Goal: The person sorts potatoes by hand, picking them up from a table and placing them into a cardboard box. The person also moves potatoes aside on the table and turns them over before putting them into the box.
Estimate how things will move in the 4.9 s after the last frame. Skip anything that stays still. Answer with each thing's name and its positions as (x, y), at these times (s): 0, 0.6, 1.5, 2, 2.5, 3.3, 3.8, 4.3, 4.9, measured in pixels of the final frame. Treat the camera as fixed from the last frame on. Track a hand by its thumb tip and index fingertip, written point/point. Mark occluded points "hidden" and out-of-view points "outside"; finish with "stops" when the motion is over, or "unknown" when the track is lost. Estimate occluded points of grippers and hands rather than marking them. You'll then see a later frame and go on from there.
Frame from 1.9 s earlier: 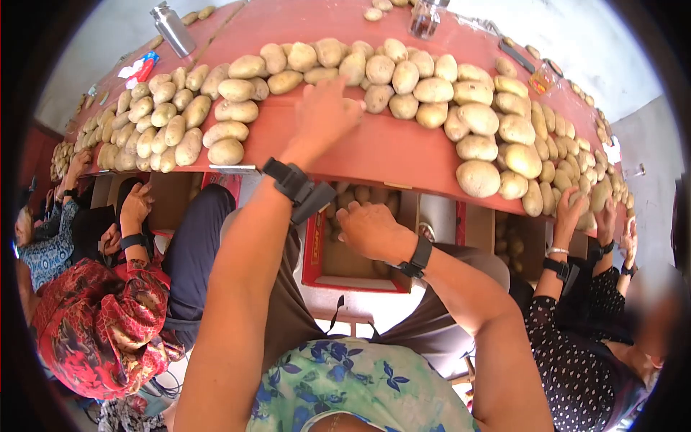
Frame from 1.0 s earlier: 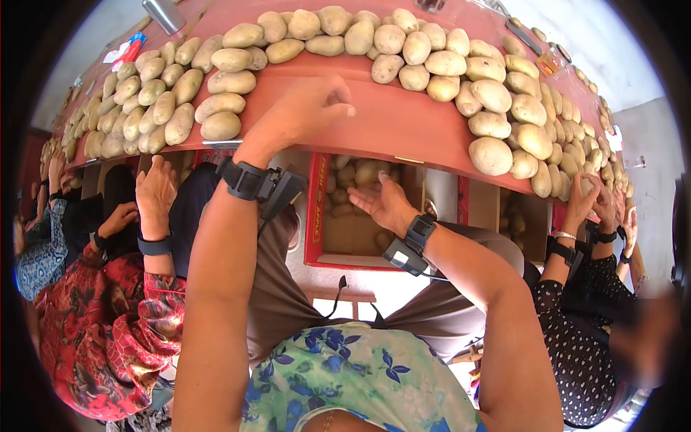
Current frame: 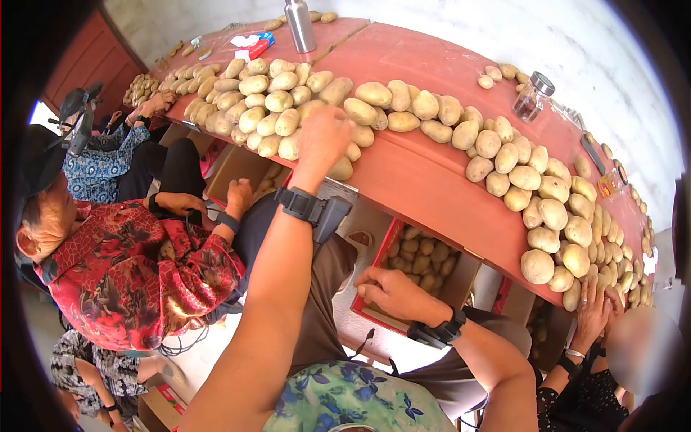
oblong tan potato: (340, 168) (350, 178) (412, 277) hidden hidden hidden hidden hidden hidden
long tan potato: (350, 150) (350, 150) (400, 181) (378, 163) (344, 166) stops
large oblong potato: (360, 134) (360, 134) (360, 134) (360, 134) (360, 134) (360, 134) (360, 134) (360, 134) (348, 145)
small oval potato: (379, 119) (379, 119) (379, 119) (379, 119) (379, 119) (382, 114) (385, 111) (402, 126) (428, 149)
left hand: (351, 126)/(341, 117) (360, 168)/(352, 131) (388, 178)/(391, 164) (375, 150)/(365, 150) (336, 161)/(335, 149) (335, 164)/(331, 154) (343, 160)/(340, 155) (323, 138)/(324, 130) (333, 135)/(334, 122)
right hand: (363, 288)/(359, 286) (372, 216)/(382, 195) (425, 272)/(415, 276) (374, 270)/(369, 274) (366, 284)/(363, 286) (364, 128)/(377, 106) (382, 118)/(396, 120) (399, 138)/(413, 129) (359, 153)/(356, 137)

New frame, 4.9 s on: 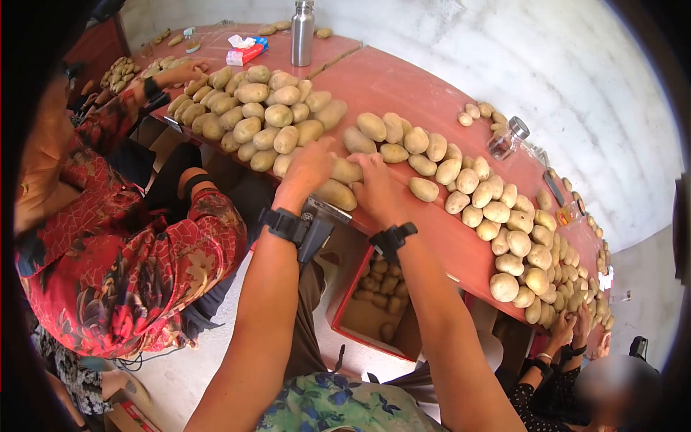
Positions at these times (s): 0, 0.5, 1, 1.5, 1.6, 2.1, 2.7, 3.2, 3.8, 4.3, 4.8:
left hand: (331, 156)/(331, 143) (331, 167)/(333, 154) (334, 159)/(335, 154) (335, 160)/(333, 155) (335, 159)/(334, 154) (329, 158)/(334, 153) (345, 163)/(353, 148) (348, 166)/(353, 152) (354, 167)/(354, 151) (353, 154)/(350, 141) (339, 131)/(336, 125)
right hand: (352, 178)/(352, 162) (367, 153)/(383, 150) (375, 134)/(388, 115) (391, 185)/(395, 164) (388, 176)/(395, 160) (354, 148)/(360, 132) (402, 151)/(403, 140) (390, 144)/(400, 127) (375, 142)/(374, 127) (388, 138)/(386, 116) (405, 175)/(392, 182)

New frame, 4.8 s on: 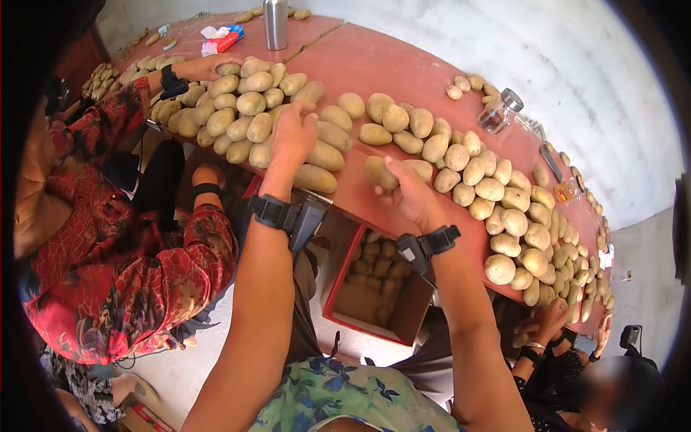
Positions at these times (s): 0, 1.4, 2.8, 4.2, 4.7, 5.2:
small round potato: (380, 172) (304, 99) (387, 149) hidden hidden (402, 294)
pale oval potato: hidden hidden (452, 232) (471, 246) (460, 246) (432, 258)
left hand: (313, 116)/(311, 109) (325, 91)/(311, 88) (456, 231)/(451, 210) (385, 178)/(383, 173) (373, 176)/(378, 168) (388, 300)/(396, 299)
right hand: (388, 158)/(374, 166) (369, 134)/(373, 120) (466, 239)/(481, 221) (377, 292)/(369, 288) (462, 251)/(471, 229) (439, 265)/(441, 244)

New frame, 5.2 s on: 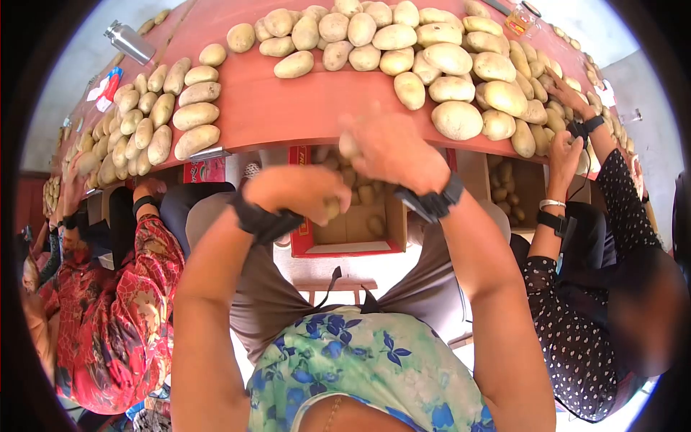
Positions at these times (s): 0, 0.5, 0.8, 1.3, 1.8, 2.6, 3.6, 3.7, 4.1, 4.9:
small oval potato: (294, 65) (294, 65) (294, 65) (310, 75) hidden hidden hidden hidden hidden hidden
smooth pale potato: (362, 29) (362, 29) (362, 29) (362, 29) (362, 29) hidden (348, 180) (344, 187) (337, 177) hidden
yellowish oval potato: (394, 38) (394, 38) (394, 38) (394, 38) (394, 38) (396, 35) (342, 215) (341, 215) hidden hidden
left hand: (323, 217)/(336, 211) (332, 193)/(325, 192) (286, 73)/(283, 57) (317, 86)/(301, 77) (355, 162)/(349, 153) (390, 44)/(375, 21) (337, 166)/(356, 190) (338, 175)/(351, 196) (339, 160)/(339, 165) (363, 168)/(362, 173)
right hand: (362, 149)/(351, 124) (351, 181)/(352, 174) (362, 149)/(375, 146) (382, 75)/(376, 76) (369, 88)/(365, 80) (364, 144)/(370, 131) (466, 47)/(446, 53) (461, 47)/(441, 53) (474, 47)/(453, 50) (468, 51)/(448, 54)

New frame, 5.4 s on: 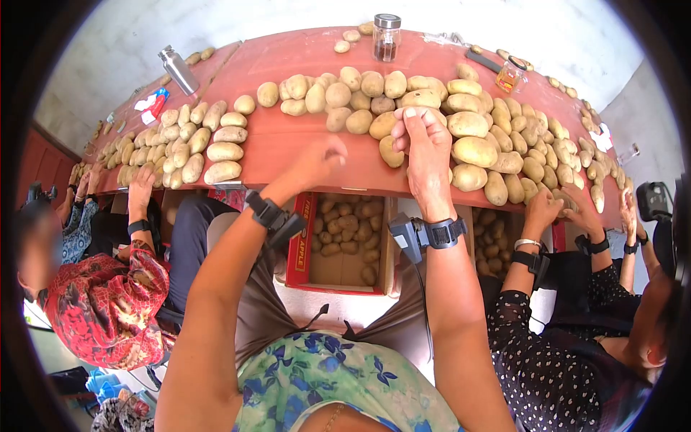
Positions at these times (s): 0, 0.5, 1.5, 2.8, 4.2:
round tan potato: (338, 95) (338, 95) (338, 95) (332, 138) hidden
left hand: (339, 163)/(341, 157) (345, 133)/(342, 106) (354, 211)/(352, 214) (329, 133)/(319, 118) outside
right hand: (409, 110)/(395, 115) (409, 108)/(397, 115) (399, 108)/(387, 114) (422, 109)/(403, 117) (395, 115)/(378, 127)

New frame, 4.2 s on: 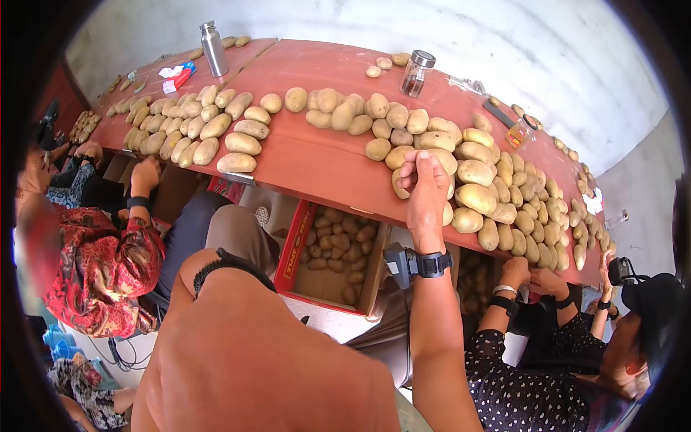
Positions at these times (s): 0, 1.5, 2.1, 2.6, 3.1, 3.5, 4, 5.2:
pair of tan potatoes: hidden hidden (399, 115) (381, 132) (345, 240) hidden hidden hidden
left hand: outside (376, 119)/(385, 103) (401, 128)/(403, 106) (371, 100)/(390, 121) (348, 213)/(352, 222) (385, 212)/(388, 205) (404, 117)/(412, 101) (364, 215)/(367, 212)
right hand: (423, 150)/(406, 157) (361, 165)/(362, 170) (372, 160)/(377, 161) (466, 148)/(446, 150) (449, 148)/(428, 154) (449, 143)/(438, 145) (453, 147)/(442, 151) (451, 142)/(439, 147)

